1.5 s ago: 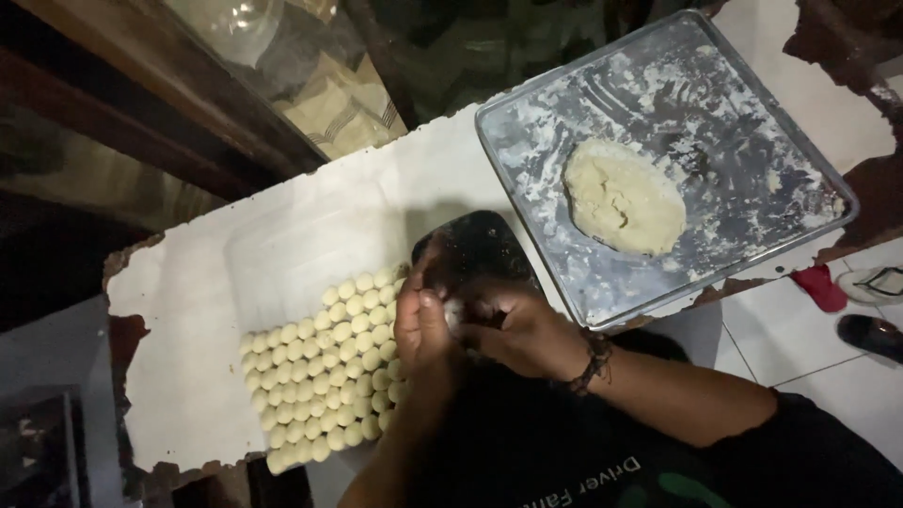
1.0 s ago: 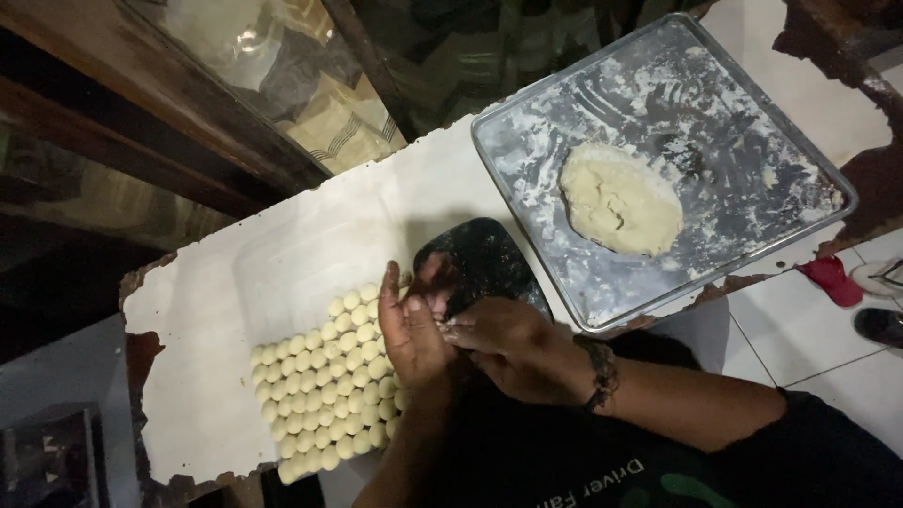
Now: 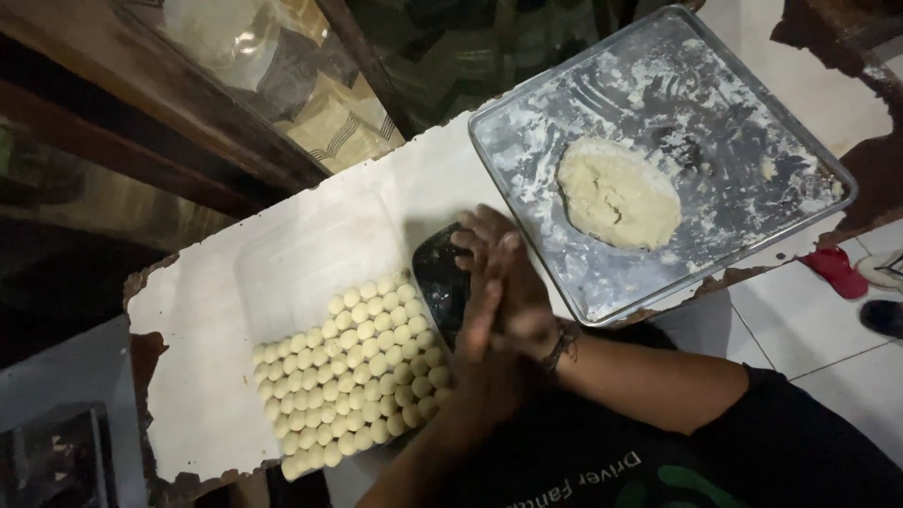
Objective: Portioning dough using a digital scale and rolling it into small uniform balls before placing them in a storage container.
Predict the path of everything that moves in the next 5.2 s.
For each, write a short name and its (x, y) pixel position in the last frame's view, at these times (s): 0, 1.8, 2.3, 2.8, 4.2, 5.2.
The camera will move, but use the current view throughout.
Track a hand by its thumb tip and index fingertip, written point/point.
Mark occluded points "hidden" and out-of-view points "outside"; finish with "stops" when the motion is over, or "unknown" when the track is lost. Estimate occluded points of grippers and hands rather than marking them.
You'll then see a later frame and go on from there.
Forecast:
left hand: (497, 336)/(501, 264) (513, 359)/(454, 249) (541, 382)/(517, 284) (512, 362)/(449, 253) (536, 362)/(474, 254) (514, 357)/(455, 256)
right hand: (489, 252)/(473, 219) (512, 350)/(497, 304) (499, 330)/(482, 303) (516, 323)/(496, 326) (541, 272)/(501, 279) (509, 303)/(473, 316)

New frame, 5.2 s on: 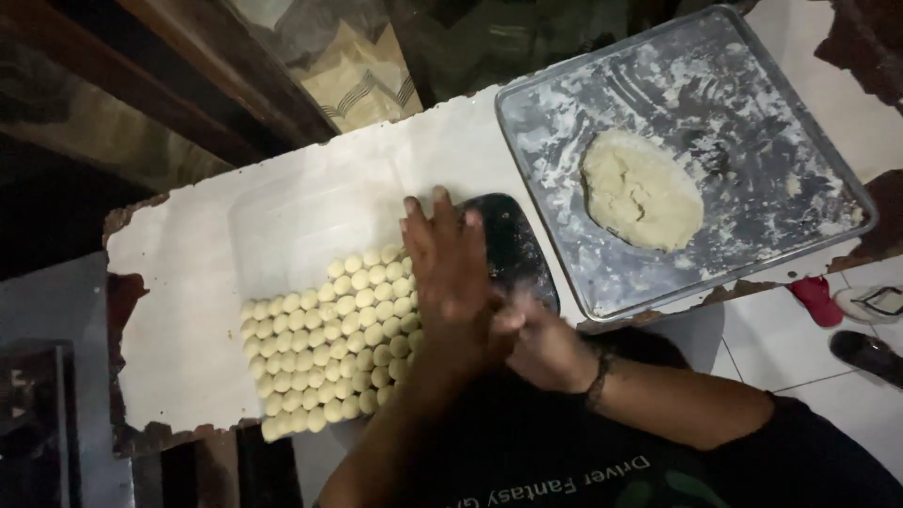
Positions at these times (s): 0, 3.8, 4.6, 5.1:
left hand: (538, 342)/(489, 228) (542, 290)/(492, 213) (557, 323)/(520, 220) (565, 333)/(532, 232)
right hand: (526, 287)/(485, 296) (522, 336)/(518, 324) (536, 266)/(513, 251) (514, 275)/(493, 267)

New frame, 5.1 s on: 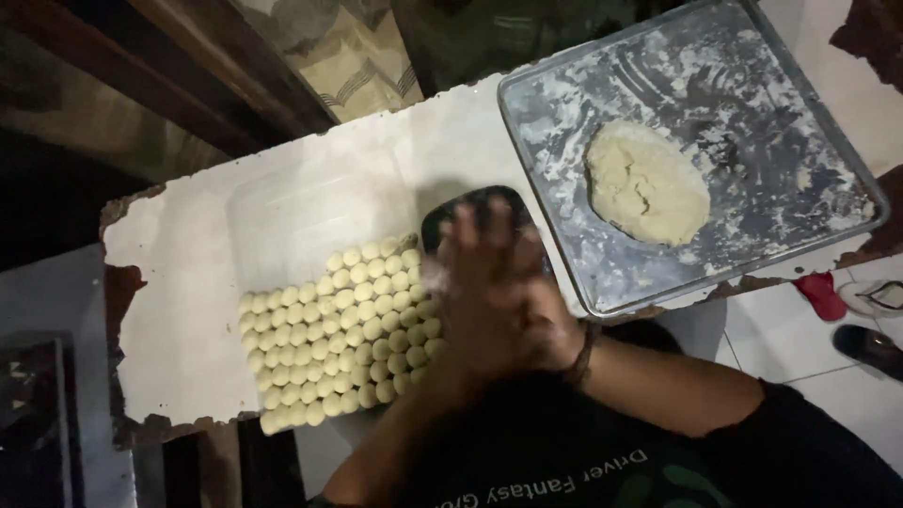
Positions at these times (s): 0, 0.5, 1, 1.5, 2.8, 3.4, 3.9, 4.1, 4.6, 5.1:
small dough ball: hidden hidden hidden hidden (304, 294) hidden hidden hidden (324, 264) (324, 264)
left hand: (564, 336)/(531, 231) (557, 334)/(501, 221) (574, 358)/(540, 250) (533, 315)/(466, 209) (333, 283)/(319, 271) (314, 272)/(315, 278) (335, 268)/(319, 251) (362, 268)/(349, 257) (394, 280)/(380, 273) (397, 292)/(384, 280)
right hand: (514, 273)/(492, 264) (526, 274)/(510, 267) (533, 279)/(517, 284) (506, 305)/(473, 292) (490, 267)/(470, 255) (565, 244)/(551, 236) (734, 170)/(744, 170) (702, 190)/(693, 178) (638, 201)/(639, 191) (656, 204)/(648, 188)

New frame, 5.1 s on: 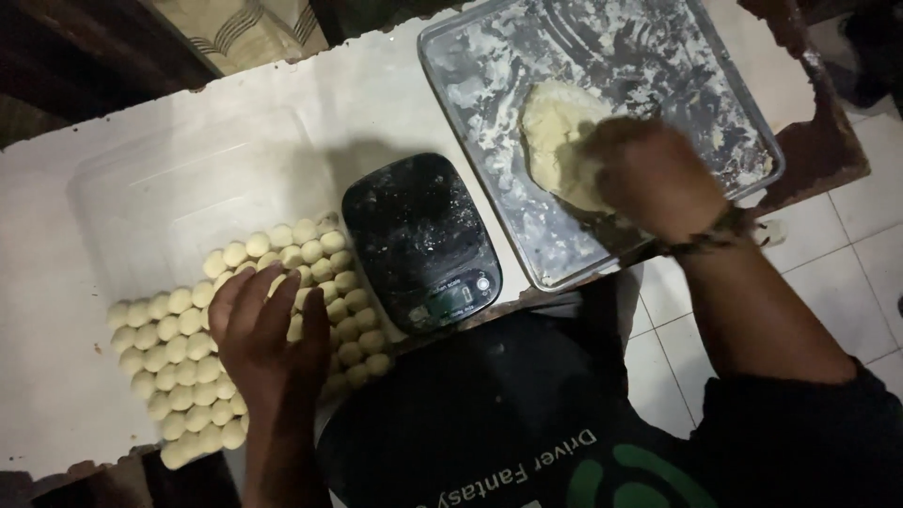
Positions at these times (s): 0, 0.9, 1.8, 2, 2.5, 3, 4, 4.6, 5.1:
small piece of dough: hidden hidden hidden hidden (596, 148) (424, 245) stops
left hand: (317, 289)/(298, 277) (325, 293)/(306, 281) (333, 292)/(326, 282) (333, 291)/(324, 281) (340, 297)/(329, 281) (343, 316)/(333, 296) (354, 316)/(344, 292) (353, 317)/(343, 295) (349, 320)/(346, 299)
right hand: (594, 170)/(585, 153) (587, 162)/(593, 149) (595, 164)/(596, 152) (584, 167)/(580, 167) (561, 145)/(565, 129) (429, 249)/(413, 235) (496, 198)/(506, 199) (485, 208)/(485, 208) (446, 238)/(434, 232)

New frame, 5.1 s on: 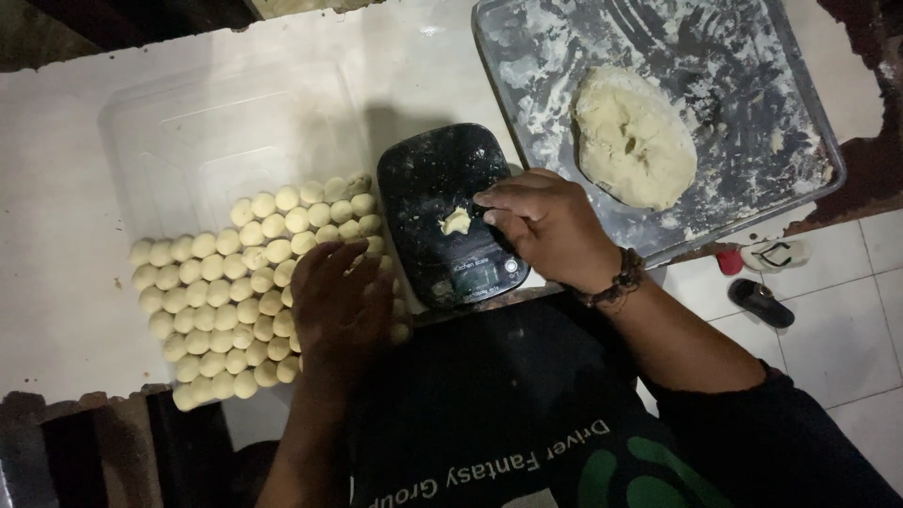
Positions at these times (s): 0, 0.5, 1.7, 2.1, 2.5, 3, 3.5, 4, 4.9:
left hand: (375, 287)/(374, 265) (436, 253)/(428, 250) (460, 220)/(455, 209) (456, 220)/(452, 181) (453, 225)/(442, 192) (431, 235)/(422, 207) (427, 232)/(422, 217) (430, 245)/(424, 227) (446, 255)/(434, 231)
right hand: (488, 213)/(477, 205) (466, 224)/(461, 224) (579, 173)/(577, 167) (648, 141)/(643, 132) (648, 145)/(642, 132) (670, 137)/(663, 132) (661, 148)/(661, 156) (575, 198)/(568, 184) (480, 231)/(480, 231)

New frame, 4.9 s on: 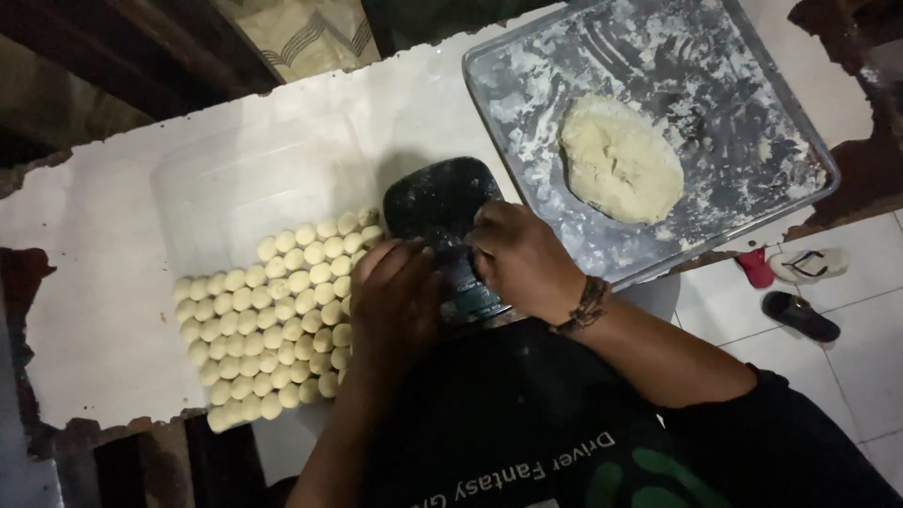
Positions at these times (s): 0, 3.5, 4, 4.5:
left hand: (444, 273)/(432, 251) (559, 346)/(527, 230) (430, 294)/(418, 217) (550, 301)/(512, 210)
right hand: (475, 250)/(475, 250) (543, 211)/(447, 191) (508, 257)/(471, 289) (490, 296)/(477, 290)

